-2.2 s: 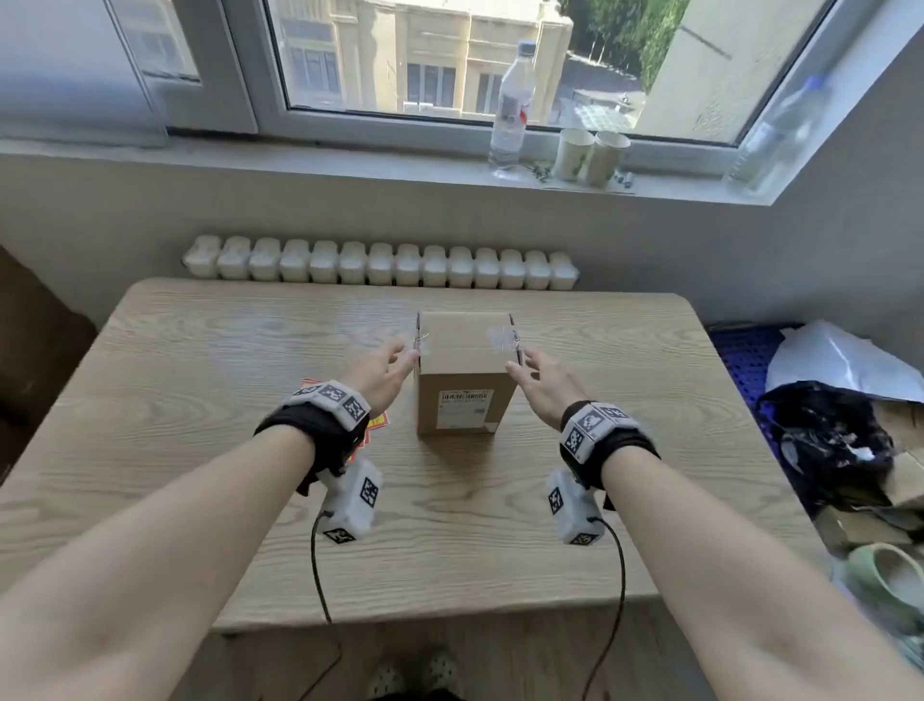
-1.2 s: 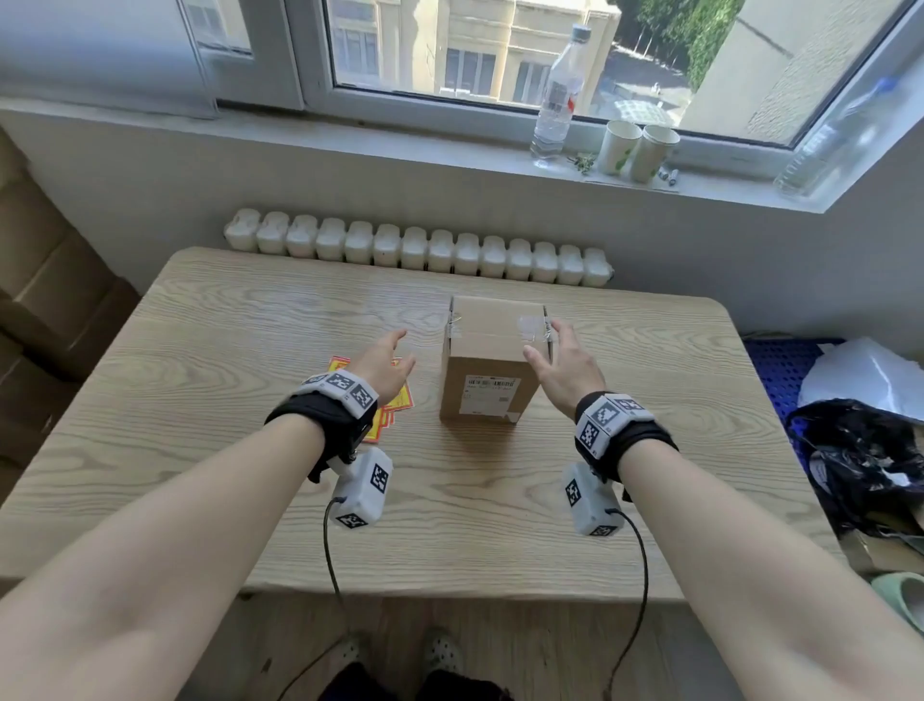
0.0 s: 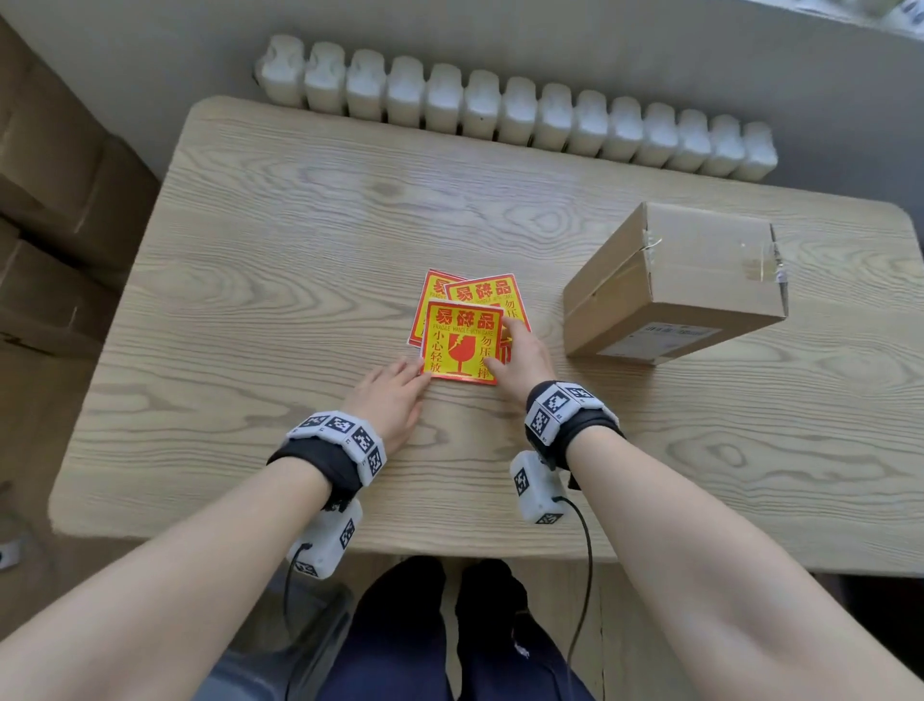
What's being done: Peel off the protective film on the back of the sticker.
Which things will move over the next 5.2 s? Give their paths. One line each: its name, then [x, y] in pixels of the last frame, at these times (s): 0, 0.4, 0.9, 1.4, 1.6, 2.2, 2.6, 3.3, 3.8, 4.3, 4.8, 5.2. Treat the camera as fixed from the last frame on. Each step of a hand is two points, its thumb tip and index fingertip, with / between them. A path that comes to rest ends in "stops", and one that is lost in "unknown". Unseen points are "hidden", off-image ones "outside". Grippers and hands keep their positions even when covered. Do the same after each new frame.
yellow and red fragile sticker: [462, 343] [458, 353] [481, 315] [471, 263] [477, 243] [490, 293] [494, 301] [512, 271] [519, 255] [522, 262] [511, 254] [505, 252]
left hand: [420, 397]/[431, 363] [417, 401]/[428, 369] [441, 343]/[444, 352] [474, 259]/[481, 287] [501, 241]/[517, 275] [552, 200]/[556, 243] [511, 228]/[528, 250] [539, 217]/[539, 248] [555, 210]/[551, 239] [543, 214]/[547, 234] [538, 240]/[541, 252] [504, 243]/[508, 256]
right hand: [483, 359]/[503, 318] [484, 349]/[486, 351] [529, 314]/[520, 307] [519, 280]/[520, 266] [516, 294]/[515, 270] [556, 245]/[541, 233] [523, 278]/[523, 246] [542, 245]/[534, 234] [549, 247]/[537, 225] [540, 253]/[531, 236] [546, 248]/[537, 254] [560, 236]/[559, 244]

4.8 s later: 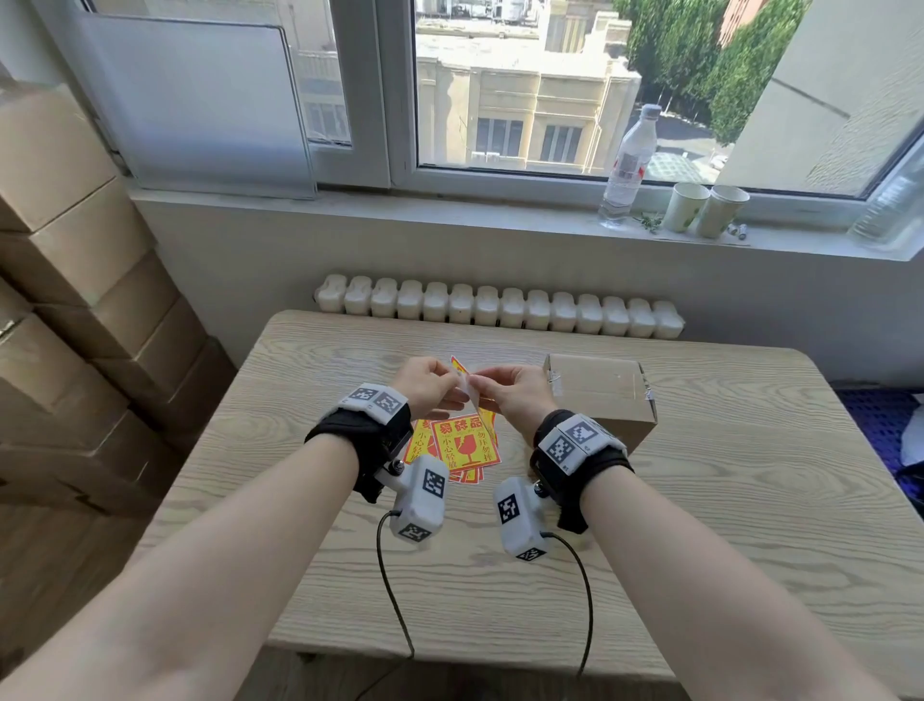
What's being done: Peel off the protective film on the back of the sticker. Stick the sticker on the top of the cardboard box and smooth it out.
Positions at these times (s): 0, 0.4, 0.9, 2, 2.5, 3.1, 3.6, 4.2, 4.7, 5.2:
yellow and red fragile sticker: [471, 393] [466, 392] [478, 366] [485, 410] [481, 391] [515, 340] [580, 350] [594, 373] [601, 380] [596, 383]
white sticker backing film: hidden [455, 386] [412, 372] [438, 466] [451, 451] stops
left hand: [462, 374]/[462, 380] [444, 378]/[443, 383] [375, 377]/[379, 375] [407, 461]/[407, 453] [473, 341]/[469, 361] [478, 329]/[479, 335] [544, 340]/[545, 344] [571, 371]/[562, 378] [578, 375]/[569, 384] [571, 380]/[562, 385]
right hand: [469, 379]/[464, 383] [479, 373]/[476, 376] [512, 352]/[509, 355] [493, 386]/[489, 388] [480, 361]/[473, 364] [492, 367]/[503, 367] [613, 363]/[617, 369] [623, 370]/[630, 382] [629, 376]/[638, 388] [626, 376]/[630, 389]

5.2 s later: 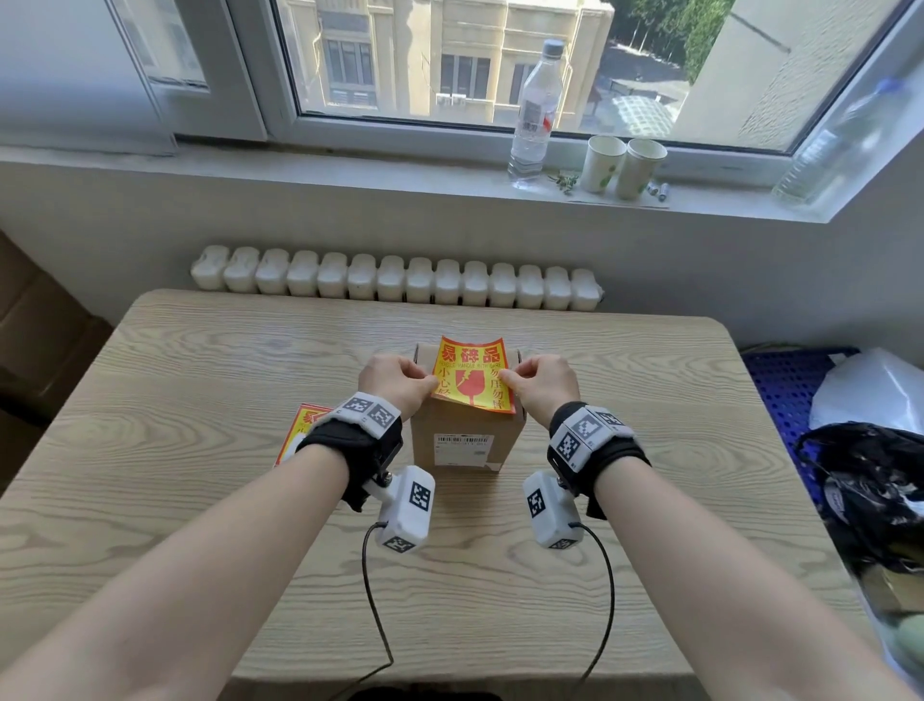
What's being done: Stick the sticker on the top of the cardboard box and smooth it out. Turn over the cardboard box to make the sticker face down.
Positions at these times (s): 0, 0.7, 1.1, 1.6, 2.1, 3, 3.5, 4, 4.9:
cardboard box: [466, 415] [466, 415] [466, 415] [466, 415] [466, 415] [466, 415] [466, 415] [459, 411] [447, 419]
yellow and red fragile sticker: [472, 374] [472, 377] [467, 380] [458, 376] [467, 382] [461, 383] [468, 381] [468, 381] [456, 349]
left hand: [437, 375]/[429, 381] [460, 362]/[465, 334] [456, 389]/[449, 345] [456, 374]/[452, 338] [456, 370]/[448, 339] [447, 381]/[436, 344] [384, 409]/[393, 368] [417, 432]/[417, 422] [403, 409]/[396, 397]
right hand: [500, 368]/[507, 382] [479, 359]/[484, 334] [477, 381]/[490, 342] [459, 372]/[463, 336] [476, 367]/[487, 340] [465, 386]/[484, 348] [543, 436]/[535, 378] [492, 443]/[498, 422] [473, 418]/[502, 393]

